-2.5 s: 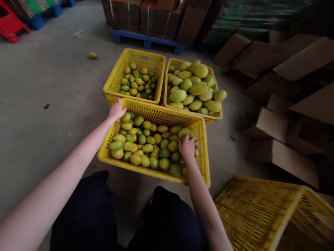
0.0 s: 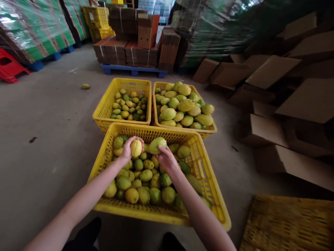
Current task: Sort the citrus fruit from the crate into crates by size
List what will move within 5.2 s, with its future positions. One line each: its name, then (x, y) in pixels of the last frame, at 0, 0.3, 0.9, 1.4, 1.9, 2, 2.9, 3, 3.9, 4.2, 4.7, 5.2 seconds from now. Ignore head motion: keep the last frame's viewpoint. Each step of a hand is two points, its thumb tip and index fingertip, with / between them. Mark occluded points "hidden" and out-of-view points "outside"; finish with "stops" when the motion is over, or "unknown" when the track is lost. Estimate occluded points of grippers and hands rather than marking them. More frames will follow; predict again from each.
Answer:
small yellow lemon: (136, 148) (136, 149) (137, 152) (137, 150) (133, 145) (132, 144) (144, 139) (147, 141) (143, 147) (144, 148) (138, 146) (136, 144)
long bumpy green citrus: (157, 145) (154, 147) (149, 150) (150, 152) (150, 150) (149, 149) (157, 147) (161, 147) (152, 157) (156, 156) (159, 152) (160, 152)
left hand: (136, 135)/(142, 141) (133, 137)/(136, 142) (134, 140)/(134, 139) (137, 136)/(140, 141) (131, 138)/(136, 136) (131, 138)/(136, 135) (146, 139)/(143, 135) (150, 148)/(146, 137) (144, 135)/(146, 146) (144, 138)/(147, 146) (136, 137)/(141, 138) (131, 136)/(140, 136)
right hand: (157, 145)/(157, 143) (148, 153)/(155, 140) (144, 157)/(149, 140) (143, 158)/(148, 144) (149, 149)/(152, 147) (149, 152)/(155, 147) (151, 151)/(160, 144) (153, 149)/(163, 140) (151, 149)/(154, 145) (156, 143)/(157, 149) (161, 143)/(159, 145) (162, 142)/(157, 144)

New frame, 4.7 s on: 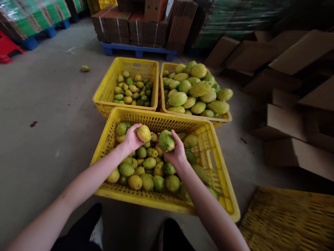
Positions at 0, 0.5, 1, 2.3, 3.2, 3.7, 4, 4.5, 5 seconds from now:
small yellow lemon: (144, 133) (141, 132) (137, 131) (140, 133) (145, 132) (144, 129) (145, 130) (146, 130) (145, 127)
long bumpy green citrus: (166, 141) (168, 141) (169, 142) (162, 143) (164, 139) (161, 136) (161, 137) (162, 137) (167, 135)
left hand: (141, 124)/(146, 125) (135, 123)/(145, 123) (136, 126)/(142, 122) (138, 124)/(145, 124) (141, 127)/(149, 126) (139, 124)/(151, 129) (141, 125)/(151, 130) (141, 125)/(151, 129) (148, 127)/(142, 119)
right hand: (170, 130)/(167, 133) (171, 130)/(164, 132) (174, 133)/(170, 135) (163, 134)/(162, 135) (168, 133)/(163, 134) (166, 130)/(155, 134) (166, 130)/(155, 135) (167, 130)/(159, 134) (165, 134)/(171, 131)

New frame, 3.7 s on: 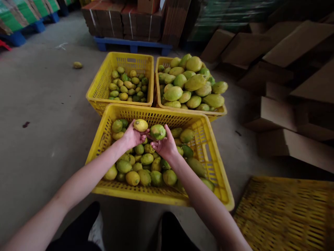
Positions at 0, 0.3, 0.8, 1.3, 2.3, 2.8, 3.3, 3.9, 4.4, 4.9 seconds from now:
small yellow lemon: (140, 125) (141, 126) (142, 126) (141, 123) (148, 130) (145, 126) (145, 126) (143, 125) (147, 125) (140, 123)
long bumpy green citrus: (158, 132) (157, 132) (159, 132) (163, 131) stops
left hand: (135, 121)/(148, 125) (137, 122)/(147, 126) (137, 121)/(147, 125) (144, 123)/(137, 115) (149, 133)/(152, 124) (151, 132)/(144, 119) (152, 135)/(141, 119) (148, 129)/(144, 119) (149, 130)/(148, 119) (139, 115)/(144, 118)
right hand: (163, 126)/(151, 130) (162, 125)/(151, 131) (163, 125)/(155, 130) (161, 129)/(167, 126) (162, 138)/(161, 124) (154, 134)/(165, 123) (153, 135)/(170, 124) (153, 134)/(168, 123) (155, 134)/(171, 127) (173, 123)/(162, 125)

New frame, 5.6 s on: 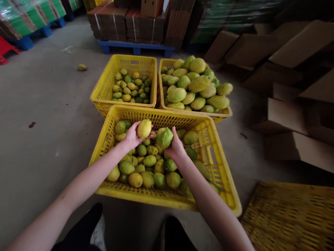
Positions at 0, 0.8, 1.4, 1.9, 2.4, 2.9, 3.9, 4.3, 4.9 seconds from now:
small yellow lemon: (144, 128) (141, 129) (142, 129) (143, 131) (144, 132) (141, 133) (139, 133) (138, 132) (142, 131)
left hand: (140, 121)/(149, 120) (139, 119)/(147, 118) (140, 124)/(148, 123) (144, 121)/(149, 121) (144, 123)/(150, 122) (143, 123)/(149, 123) (138, 126)/(143, 123) (136, 124)/(143, 122) (140, 127)/(148, 127)
right hand: (172, 123)/(162, 129) (165, 126)/(159, 128) (165, 128)/(162, 130) (167, 130)/(162, 131) (167, 127)/(162, 129) (164, 130)/(162, 131) (166, 131)/(161, 132) (165, 131)/(161, 133) (164, 130)/(156, 133)

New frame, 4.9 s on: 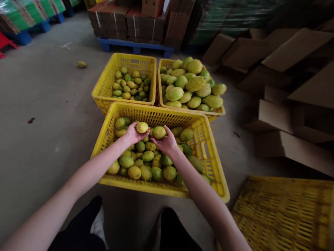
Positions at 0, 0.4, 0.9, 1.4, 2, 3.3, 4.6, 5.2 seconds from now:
small yellow lemon: (142, 128) (143, 126) (145, 123) (145, 123) (143, 151) (158, 163) stops
long bumpy green citrus: (159, 132) (160, 132) (166, 129) (161, 129) (171, 135) hidden (218, 78) (218, 78)
left hand: (140, 123)/(147, 124) (139, 122)/(146, 123) (151, 130)/(146, 119) (141, 122)/(146, 115) (154, 147)/(153, 147) (116, 117)/(112, 115) (116, 116)/(112, 114) (137, 134)/(139, 128)
right hand: (163, 126)/(155, 129) (164, 126)/(157, 131) (161, 134)/(166, 123) (160, 130)/(164, 122) (174, 126)/(169, 128) unknown

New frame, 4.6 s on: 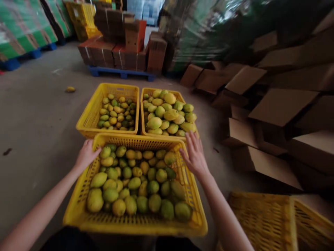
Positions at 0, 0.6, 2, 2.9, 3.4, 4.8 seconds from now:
yellow-green lemon: hidden hidden (128, 149) (130, 157) stops
oval green citrus: hidden (159, 178) hidden (145, 158) (142, 161) (144, 161)
left hand: (101, 147)/(97, 144) (120, 166)/(122, 159) (126, 146)/(127, 143) (129, 159)/(132, 150) (124, 158)/(131, 153) (126, 162)/(134, 157)
right hand: (180, 146)/(186, 131) (155, 180)/(156, 172) unknown

